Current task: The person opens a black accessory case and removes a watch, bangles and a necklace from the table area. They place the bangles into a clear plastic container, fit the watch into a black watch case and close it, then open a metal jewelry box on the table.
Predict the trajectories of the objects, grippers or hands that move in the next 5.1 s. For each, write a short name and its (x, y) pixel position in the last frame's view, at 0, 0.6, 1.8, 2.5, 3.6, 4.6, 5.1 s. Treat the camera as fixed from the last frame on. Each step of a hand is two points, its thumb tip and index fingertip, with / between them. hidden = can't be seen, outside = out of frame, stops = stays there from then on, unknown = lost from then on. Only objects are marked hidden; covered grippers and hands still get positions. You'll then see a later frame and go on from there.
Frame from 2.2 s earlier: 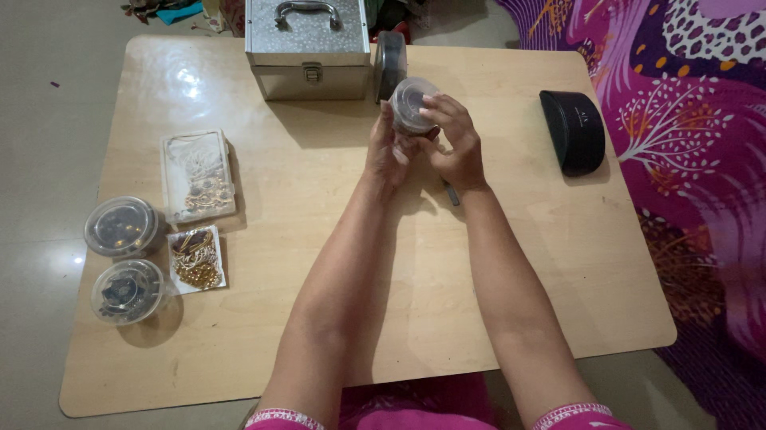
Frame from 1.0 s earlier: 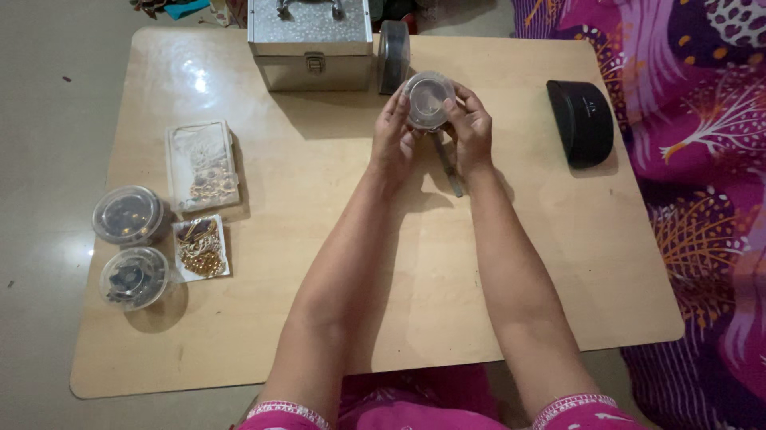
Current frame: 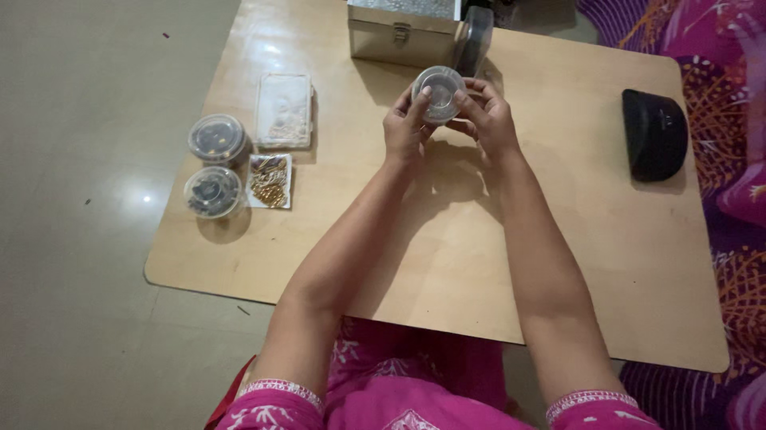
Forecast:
small round clear plastic container with lid: (439, 96) (389, 74) (295, 98) (290, 103) stops
black watch case base with holder: (469, 43) (469, 43) (469, 43) (469, 43) (479, 40) (479, 97) (471, 104)
clear plastic watch case cover: (478, 35) (478, 35) (478, 35) (478, 35) (486, 32) (490, 93) (485, 99)
left hand: (424, 91)/(425, 80) (451, 128)/(453, 120) (464, 114)/(460, 100) (464, 128)/(465, 116) (453, 120)/(454, 109) (437, 114)/(450, 114) (449, 107)/(461, 99)
right hand: (460, 93)/(458, 83) (415, 73)/(418, 64) (310, 88)/(315, 97) (398, 45)/(398, 39) (464, 59)/(487, 46) (475, 116)/(487, 99) (480, 134)/(497, 107)

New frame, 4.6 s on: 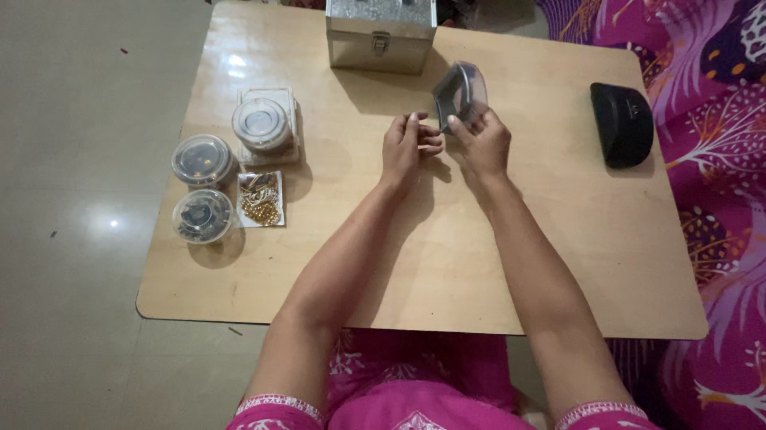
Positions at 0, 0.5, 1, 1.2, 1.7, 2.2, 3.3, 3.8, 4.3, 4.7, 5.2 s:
black watch case base with holder: (454, 98) (446, 105) (445, 108) (446, 109) (447, 108) (442, 111) (434, 106) (432, 112) (437, 113) (438, 121) (433, 129)
clear plastic watch case cover: (464, 93) (460, 99) (461, 102) (462, 104) (465, 101) (491, 91) (532, 111) stops
left hand: (412, 117)/(425, 116) (425, 110)/(435, 100) (427, 117)/(436, 110) (427, 118)/(433, 107) (430, 119)/(436, 107) (427, 119)/(433, 110) (421, 115)/(421, 100) (424, 117)/(432, 109) (422, 121)/(432, 115) (411, 121)/(405, 103) (392, 106)/(401, 87)
right hand: (451, 117)/(461, 99) (458, 135)/(472, 106) (459, 137)/(474, 107) (466, 130)/(477, 107) (473, 126)/(478, 107) (493, 119)/(502, 98) (521, 125)/(548, 111) (524, 109)/(546, 93) (444, 150)/(441, 139) (442, 159)/(439, 150) (438, 164)/(440, 154)

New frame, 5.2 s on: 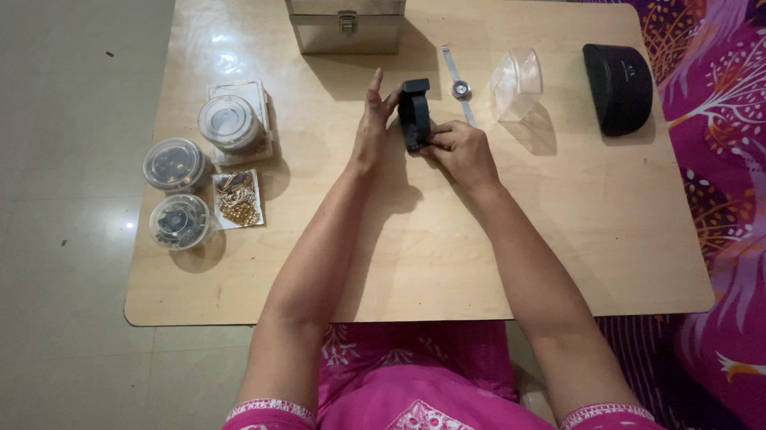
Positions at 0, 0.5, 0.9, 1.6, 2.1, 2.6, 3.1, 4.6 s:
silver wristwatch with mesh strap: (461, 90) (461, 90) (460, 89) (458, 95) (463, 108) (460, 112) (455, 124) (457, 95)
left hand: (366, 95)/(378, 72) (366, 90)/(380, 72) (366, 88)/(380, 72) (371, 90)/(384, 76) (372, 92)/(383, 78) (373, 91)/(385, 77) (371, 92)/(384, 76) (425, 124)/(432, 112)
right hand: (421, 151)/(423, 140) (457, 130)/(460, 117) (465, 131)/(473, 121) (470, 134)/(477, 125) (470, 141)/(480, 131) (470, 140)/(480, 134) (459, 139)/(458, 133) (466, 127)/(467, 93)

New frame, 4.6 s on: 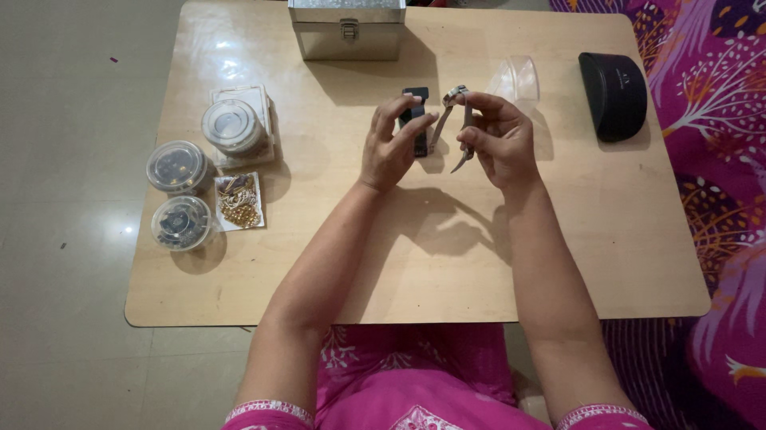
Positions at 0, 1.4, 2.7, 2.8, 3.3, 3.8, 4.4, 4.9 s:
silver wristwatch with mesh strap: (456, 99) (446, 112) (443, 117) (443, 116) (449, 113) (450, 115) (453, 105) (479, 53)
left hand: (424, 128)/(431, 116) (439, 134)/(437, 129) (433, 131)/(435, 121) (433, 131)/(434, 121) (431, 129)/(434, 120) (438, 131)/(438, 131) (437, 124)/(439, 120) (457, 82)/(463, 74)
right hand: (464, 130)/(466, 98) (464, 121)/(465, 101) (458, 113)/(453, 104) (459, 113)/(453, 105) (478, 102)/(477, 94) (469, 105)/(470, 96) (476, 99)/(478, 89) (504, 56)/(511, 40)

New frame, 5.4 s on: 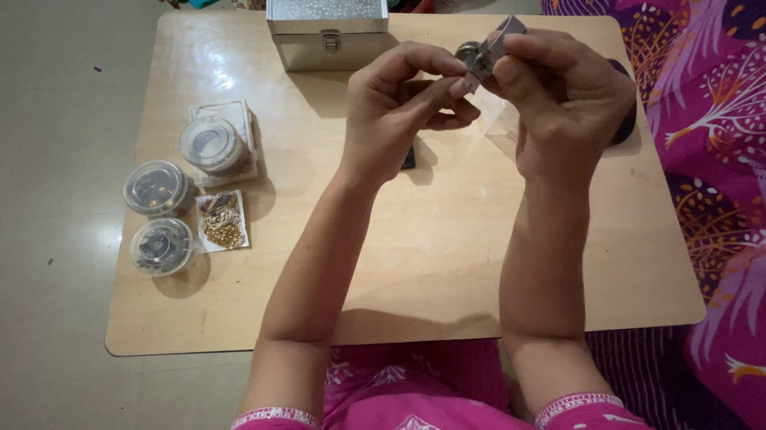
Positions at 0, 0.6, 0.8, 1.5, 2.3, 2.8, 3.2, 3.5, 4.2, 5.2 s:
silver wristwatch with mesh strap: (481, 56) (486, 60) (485, 62) (489, 63) (493, 66) (490, 66) (487, 64) (484, 63) (481, 73) (493, 71)
left hand: (455, 80)/(457, 68) (462, 85)/(460, 76) (463, 85)/(461, 76) (464, 92)/(465, 83) (470, 96)/(472, 72) (471, 92)/(475, 87) (475, 93)/(473, 91) (480, 93)/(474, 89) (480, 98)/(468, 102) (486, 108)/(483, 97)
right hand: (505, 62)/(520, 42) (505, 69)/(520, 56) (502, 66)/(516, 53) (514, 64)/(530, 48) (516, 67)/(531, 51) (514, 68)/(529, 52) (505, 78)/(526, 45) (500, 80)/(522, 38) (498, 85)/(514, 49) (535, 60)/(527, 36)

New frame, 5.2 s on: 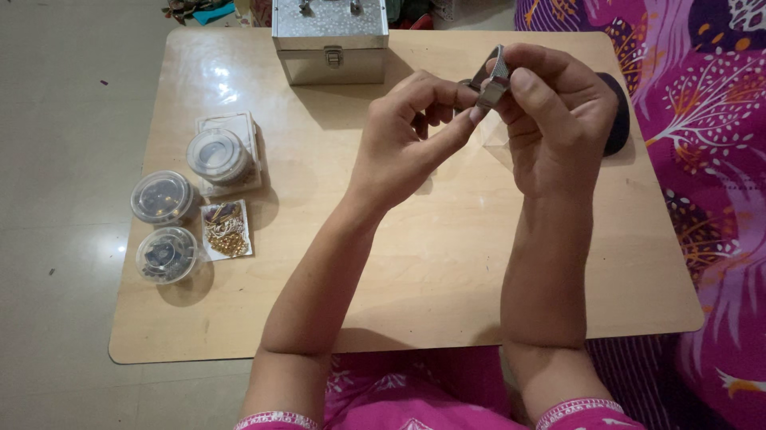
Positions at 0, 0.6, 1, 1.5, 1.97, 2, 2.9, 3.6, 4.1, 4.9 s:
black watch case base with holder: (402, 168) (402, 168) (402, 168) (402, 168) (402, 168) (402, 168) (402, 168) (396, 143) (397, 141) (391, 143)
silver wristwatch with mesh strap: (485, 81) (482, 77) (480, 77) (475, 94) (460, 101) (458, 101) (406, 121) (384, 130) (384, 131) (392, 134)
left hand: (478, 117)/(475, 106) (475, 109)/(468, 106) (473, 106)/(466, 108) (469, 113)/(465, 104) (437, 99)/(441, 82) (435, 97)/(439, 80) (401, 113)/(402, 97) (375, 127)/(378, 115) (374, 128)/(377, 116) (383, 133)/(383, 121)
right hand: (525, 71)/(516, 48) (495, 101)/(507, 45) (488, 103)/(500, 48) (507, 79)/(520, 48) (483, 98)/(510, 58) (480, 102)/(506, 58) (420, 143)/(421, 121) (417, 157)/(417, 144) (410, 156)/(414, 149) (415, 149)/(406, 142)

